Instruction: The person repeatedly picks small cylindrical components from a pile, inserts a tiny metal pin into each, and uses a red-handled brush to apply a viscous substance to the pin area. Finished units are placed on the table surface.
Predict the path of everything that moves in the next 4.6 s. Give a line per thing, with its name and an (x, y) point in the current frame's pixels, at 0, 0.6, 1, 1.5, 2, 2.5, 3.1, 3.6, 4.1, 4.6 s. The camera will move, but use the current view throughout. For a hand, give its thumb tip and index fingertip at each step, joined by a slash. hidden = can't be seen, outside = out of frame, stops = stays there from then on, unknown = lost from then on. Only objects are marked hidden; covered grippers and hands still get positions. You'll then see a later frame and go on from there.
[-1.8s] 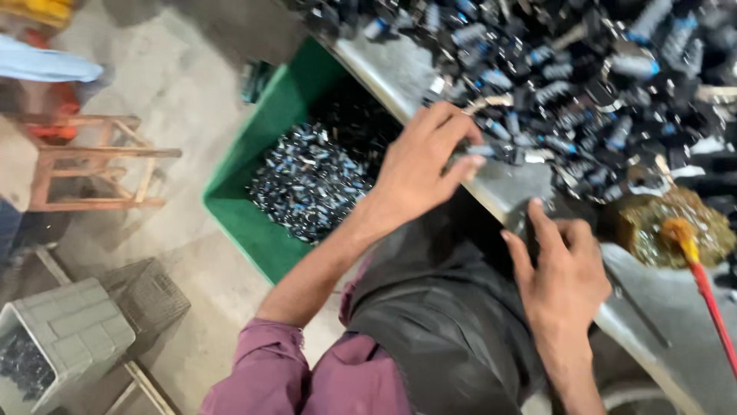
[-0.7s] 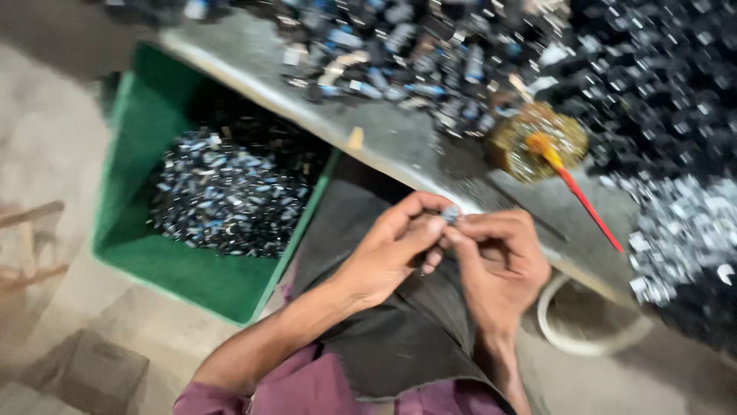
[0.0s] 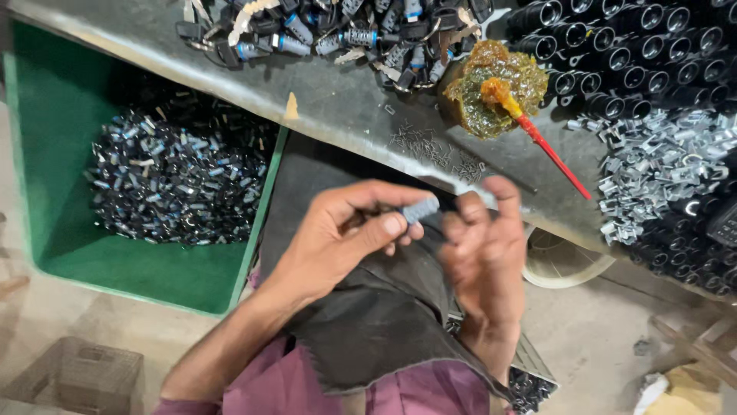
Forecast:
red-handled brush: (537, 138) (580, 196) (566, 153) (561, 120) stops
grey lock cylinder with key: (418, 210) (419, 152) (327, 248) hidden hidden hidden hidden hidden hidden hidden
grey lock cylinder with key: hidden hidden hidden hidden (308, 182) (335, 186) (360, 200) (377, 221) (377, 225) (373, 205)
left hand: (403, 219)/(422, 197) (387, 162)/(406, 157) (336, 247)/(340, 224) (304, 82)/(300, 59) (318, 189)/(326, 184) (347, 198)/(340, 195) (349, 211)/(367, 193) (366, 230)/(383, 216) (363, 234)/(382, 219) (352, 222)/(367, 199)
right hand: (487, 233)/(495, 178) (630, 229)/(622, 215) (569, 183)/(553, 170) (359, 195)/(362, 164) (359, 198)/(365, 188) (364, 205)/(372, 196) (379, 221)/(390, 215) (386, 238)/(402, 231) (389, 238)/(406, 235) (574, 177)/(573, 124)

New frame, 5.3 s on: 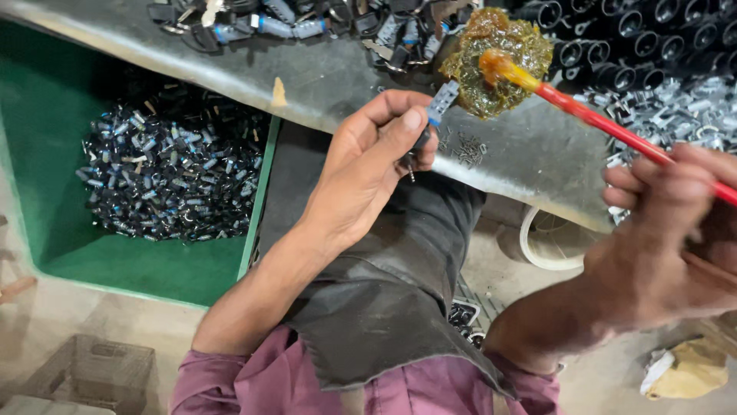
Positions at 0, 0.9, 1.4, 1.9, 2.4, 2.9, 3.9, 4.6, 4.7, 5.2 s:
red-handled brush: (610, 129) (571, 101) (571, 101) (571, 101) (571, 101) (571, 101) (618, 166) (534, 113) stops
grey lock cylinder with key: (309, 29) (309, 29) (291, 75) (417, 186) (396, 193) (399, 219) (443, 117) hidden hidden hidden
left hand: (407, 124)/(424, 114) (298, 56)/(278, 16) (291, 60)/(274, 41) (395, 185)/(398, 169) (383, 207)/(397, 187) (384, 220)/(407, 205) (395, 121)/(425, 121) unknown
right hand: (704, 183)/(688, 165) (355, 159)/(358, 122) (393, 173)/(394, 161) (406, 191)/(419, 189) (403, 206)/(418, 199) (429, 227)/(450, 185) (657, 183)/(651, 171) (358, 159)/(361, 131) (355, 157)/(359, 120) (379, 154)/(380, 143)

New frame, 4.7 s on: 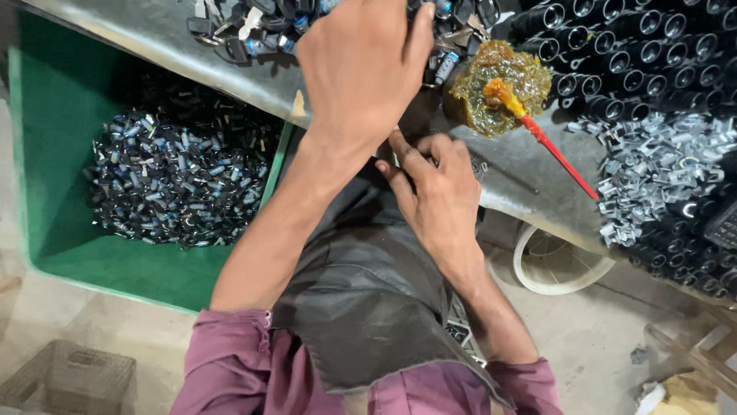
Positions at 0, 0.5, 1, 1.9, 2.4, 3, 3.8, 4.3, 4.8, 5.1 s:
red-handled brush: (541, 138) (541, 138) (541, 138) (610, 172) (600, 147) (551, 127) stops
grey lock cylinder with key: hidden (367, 137) (393, 164) (447, 123) (309, 188) hidden hidden hidden hidden hidden
grey lock cylinder with key: hidden hidden hidden hidden hidden (391, 51) (383, 42) (376, 35) (327, 81) (289, 118)
left hand: outside/(401, 6) (366, 150)/(378, 139) (380, 173)/(397, 163) (415, 133)/(431, 130) (341, 172)/(355, 150) (397, 53)/(365, 40) (389, 49)/(379, 27) (394, 76)/(381, 34) unknown
right hand: (387, 167)/(394, 135) (409, 165)/(411, 155) (403, 180)/(418, 173) (638, 193)/(630, 183) (569, 156)/(550, 143) (383, 170)/(380, 136) (378, 166)/(388, 128) (402, 199)/(413, 200) (399, 207)/(405, 210) (381, 187)/(384, 182)

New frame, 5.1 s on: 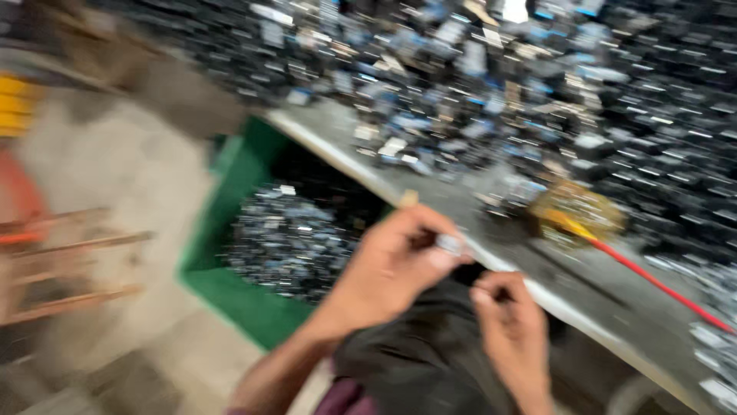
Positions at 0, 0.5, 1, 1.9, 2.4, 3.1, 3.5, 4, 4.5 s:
red-handled brush: (639, 271) (639, 271) (639, 271) (639, 271) (665, 305) (597, 250) stops
grey lock cylinder with key: (447, 244) (447, 229) (445, 271) (462, 298) (506, 236) hidden hidden hidden hidden
grey lock cylinder with key: hidden hidden hidden (490, 182) (490, 182) (477, 185) (469, 187) (426, 225) (465, 214)
left hand: (446, 247)/(454, 232) (445, 235)/(450, 226) (447, 272)/(448, 254) (454, 288)/(472, 284) (480, 239)/(493, 237) (423, 198)/(431, 188) (458, 191)/(464, 176) (419, 226)/(424, 230) (478, 223)/(473, 202)
right hand: (478, 295)/(481, 291) (462, 262)/(469, 257) (469, 301)/(482, 295) (519, 316)/(549, 282) (703, 336)/(695, 324) (526, 284)/(518, 268) (463, 247)/(475, 225) (441, 258)/(448, 247) (454, 281)/(467, 277)

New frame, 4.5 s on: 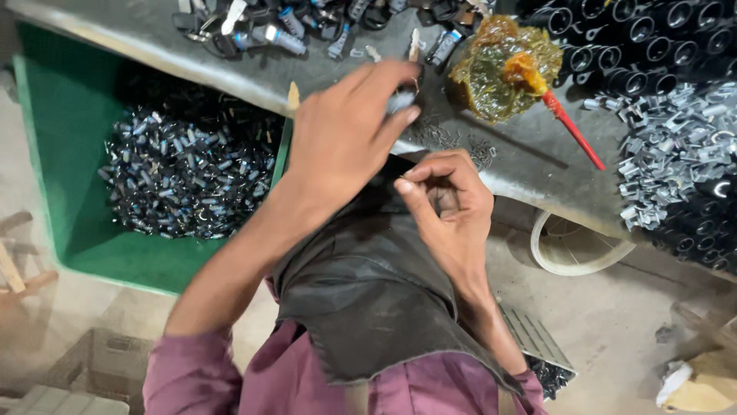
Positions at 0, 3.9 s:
grey lock cylinder with key: (398, 104) outside
left hand: (416, 113)/(405, 86) outside

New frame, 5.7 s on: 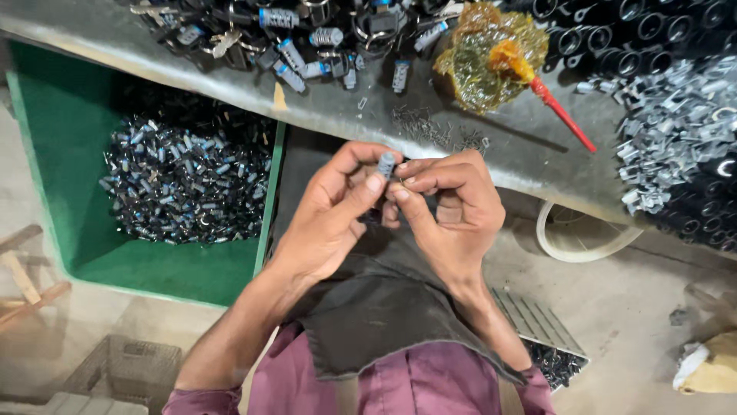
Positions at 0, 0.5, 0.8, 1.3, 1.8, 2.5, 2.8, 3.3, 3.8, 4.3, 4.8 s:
red-handled brush: (544, 96) (544, 96) (544, 96) (544, 96) (604, 127) (564, 94) stops
grey lock cylinder with key: (385, 167) (395, 194) (398, 196) (408, 216) (435, 132) (294, 233) hidden hidden hidden hidden hidden
left hand: (376, 177)/(391, 160) (380, 199)/(402, 185) (382, 198)/(407, 185) (383, 219)/(413, 200) (404, 142)/(420, 138) (296, 227)/(314, 210) (275, 128)/(266, 106) (338, 70)/(314, 61) (337, 51)/(326, 47) (338, 73)/(342, 48) (375, 201)/(391, 179)
right hand: (400, 188)/(418, 184) (403, 205)/(419, 204) (409, 212)/(425, 212) (520, 218)/(500, 158) (671, 186)/(671, 155) (459, 178)/(459, 158) (367, 161)/(368, 119) (396, 175)/(407, 174) (424, 190)/(432, 194) (422, 193)/(430, 189) (403, 208)/(422, 203)

